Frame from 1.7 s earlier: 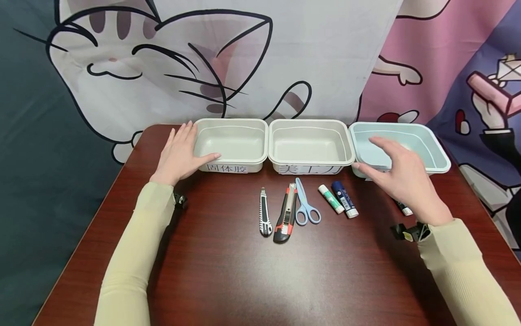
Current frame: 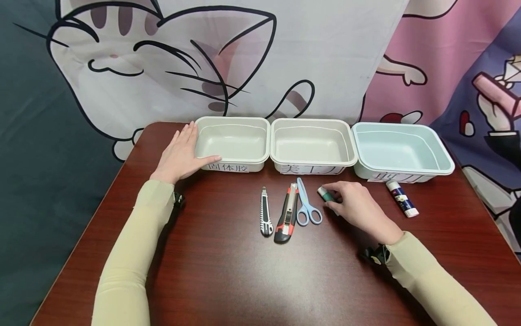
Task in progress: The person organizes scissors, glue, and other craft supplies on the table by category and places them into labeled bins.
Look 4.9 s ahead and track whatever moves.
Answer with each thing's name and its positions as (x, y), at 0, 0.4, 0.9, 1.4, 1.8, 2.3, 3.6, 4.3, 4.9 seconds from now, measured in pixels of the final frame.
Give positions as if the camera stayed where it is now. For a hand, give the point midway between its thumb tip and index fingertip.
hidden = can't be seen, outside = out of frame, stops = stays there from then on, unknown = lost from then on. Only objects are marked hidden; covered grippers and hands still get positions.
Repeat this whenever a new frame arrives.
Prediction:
green and white glue stick: (328, 197) (324, 198) (323, 194) (321, 173) (308, 147) (282, 131) (231, 147) stops
right hand: (324, 197) (322, 198) (321, 193) (317, 167) (306, 140) (281, 122) (269, 119) (308, 132) (332, 155)

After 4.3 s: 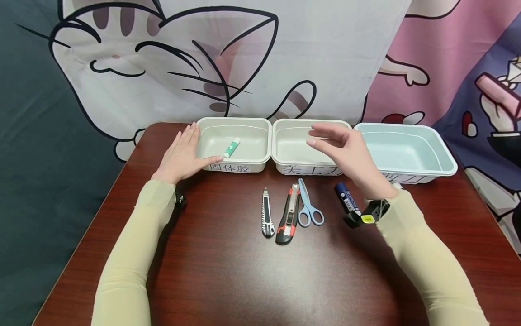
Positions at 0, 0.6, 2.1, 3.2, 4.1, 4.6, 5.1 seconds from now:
blue glue stick with blue cap: (348, 199) (348, 199) (349, 201) (347, 202) (347, 199) (344, 192) (333, 177)
right hand: (310, 133) (334, 156) (346, 194) (346, 196) (345, 193) (342, 186) (332, 170)

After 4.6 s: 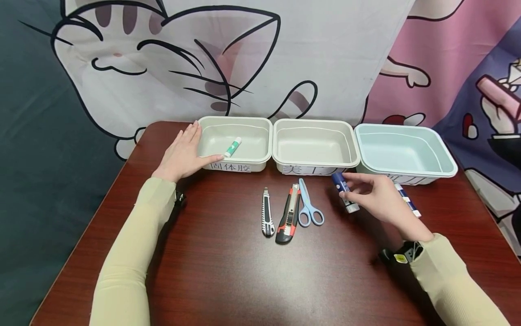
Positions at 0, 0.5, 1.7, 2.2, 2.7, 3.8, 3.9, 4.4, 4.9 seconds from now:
blue glue stick with blue cap: (345, 192) (334, 177) (313, 143) (292, 139) (276, 134) (245, 150) stops
right hand: (342, 186) (333, 170) (312, 135) (291, 132) (276, 126) (271, 125) (274, 125) (286, 126) (296, 129)

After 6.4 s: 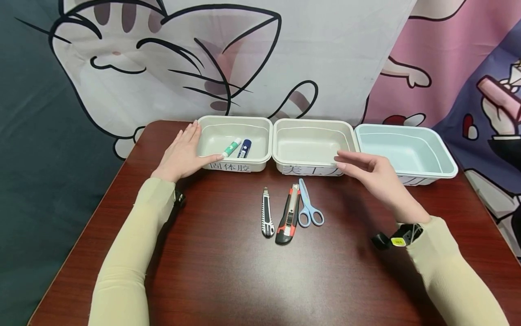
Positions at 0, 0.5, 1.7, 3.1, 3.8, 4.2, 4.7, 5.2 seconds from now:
blue glue stick with white cap: (406, 203) (406, 203) (406, 203) (400, 202) (400, 199) (394, 198) (382, 195) (363, 195)
right hand: (339, 159) (368, 166) (414, 186) (397, 196) (397, 193) (392, 192) (380, 190) (358, 190)

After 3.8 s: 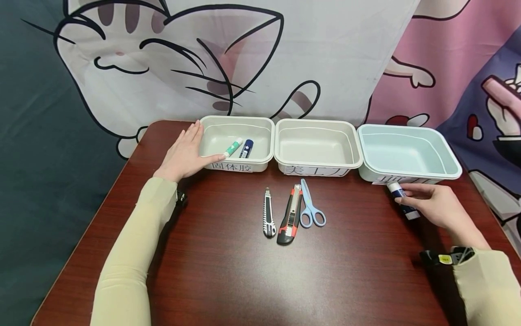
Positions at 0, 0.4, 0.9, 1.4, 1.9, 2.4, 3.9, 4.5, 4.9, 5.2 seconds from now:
blue glue stick with white cap: (403, 200) (397, 198) (384, 195) (365, 196) (343, 201) (322, 208) (286, 168) (277, 122) (270, 118) (263, 133)
right hand: (400, 194) (395, 192) (382, 191) (360, 190) (337, 196) (315, 203) (281, 158) (277, 111) (270, 108) (267, 120)

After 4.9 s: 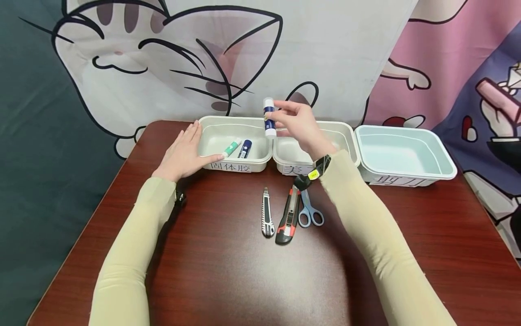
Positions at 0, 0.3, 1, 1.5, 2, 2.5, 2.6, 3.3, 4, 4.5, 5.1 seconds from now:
blue glue stick with white cap: (269, 118) (263, 133) (256, 148) stops
right hand: (268, 108) (266, 120) (266, 118) (272, 119) (283, 126) (294, 134) (296, 136) (306, 157) (299, 195) (299, 200) (282, 202)

